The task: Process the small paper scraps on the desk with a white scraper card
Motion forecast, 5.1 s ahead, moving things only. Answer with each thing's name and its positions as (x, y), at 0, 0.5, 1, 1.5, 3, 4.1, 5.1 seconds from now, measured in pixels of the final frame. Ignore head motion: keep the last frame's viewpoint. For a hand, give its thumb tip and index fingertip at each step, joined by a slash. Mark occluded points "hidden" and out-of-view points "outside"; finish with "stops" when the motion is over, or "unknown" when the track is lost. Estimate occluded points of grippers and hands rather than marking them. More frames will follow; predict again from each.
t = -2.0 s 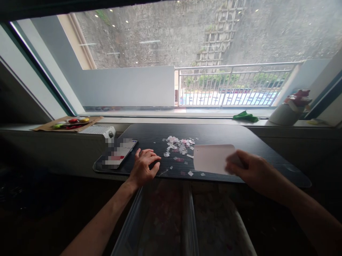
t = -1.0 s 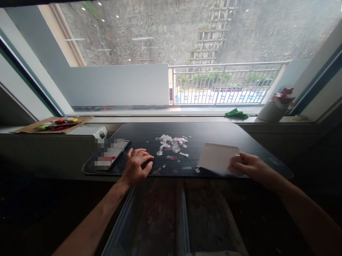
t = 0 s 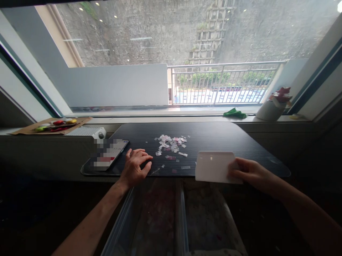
white scraper card: (217, 167) (204, 163) (213, 163) (192, 161) (188, 154) (186, 160) (187, 157)
right hand: (227, 170)/(226, 168) (212, 170)/(213, 173) (221, 167)/(219, 165) (201, 164)/(198, 162) (197, 159)/(197, 159) (195, 163)/(196, 165) (195, 164)/(196, 163)

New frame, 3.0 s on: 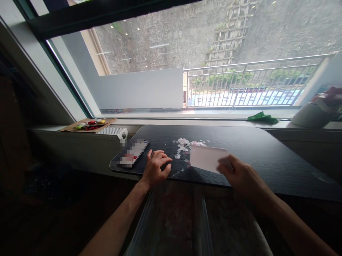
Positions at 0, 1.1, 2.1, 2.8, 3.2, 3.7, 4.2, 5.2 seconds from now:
white scraper card: (209, 159) (207, 165) (208, 162) (221, 158) (228, 156) (207, 162) (245, 159) (242, 158)
right hand: (221, 165)/(220, 165) (217, 170)/(217, 172) (218, 170)/(219, 170) unknown

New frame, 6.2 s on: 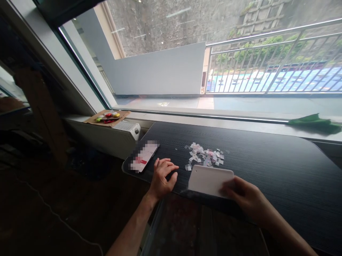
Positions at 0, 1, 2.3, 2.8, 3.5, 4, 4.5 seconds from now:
white scraper card: (211, 181) (221, 194) (225, 172) (224, 184) (270, 208) (261, 193) (260, 202)
left hand: (174, 173)/(179, 170) (175, 173)/(179, 170) (171, 186)/(177, 183) (171, 190)/(177, 185) (172, 188)/(178, 184) (173, 191)/(178, 184) (172, 191)/(177, 183)
right hand: (222, 186)/(222, 188) (230, 204)/(228, 203) (230, 184)/(230, 183) (234, 195)/(233, 194) (288, 213)/(283, 210) (275, 201)/(277, 199) (274, 207)/(272, 205)

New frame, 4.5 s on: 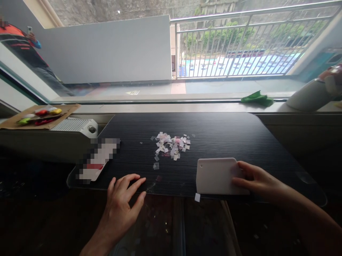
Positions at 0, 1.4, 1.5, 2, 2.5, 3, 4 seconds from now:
white scraper card: (220, 176) (170, 150) (174, 153) (178, 156) (189, 167) (184, 179) (179, 176)
pile of small paper scraps: (172, 145) (163, 137) (168, 138) (169, 139) (173, 144) stops
right hand: (230, 178)/(229, 175) (179, 153)/(182, 150) (183, 156)/(184, 155) (186, 158)/(189, 157) (197, 171)/(198, 168) (193, 181)/(194, 180) (188, 178)/(189, 177)

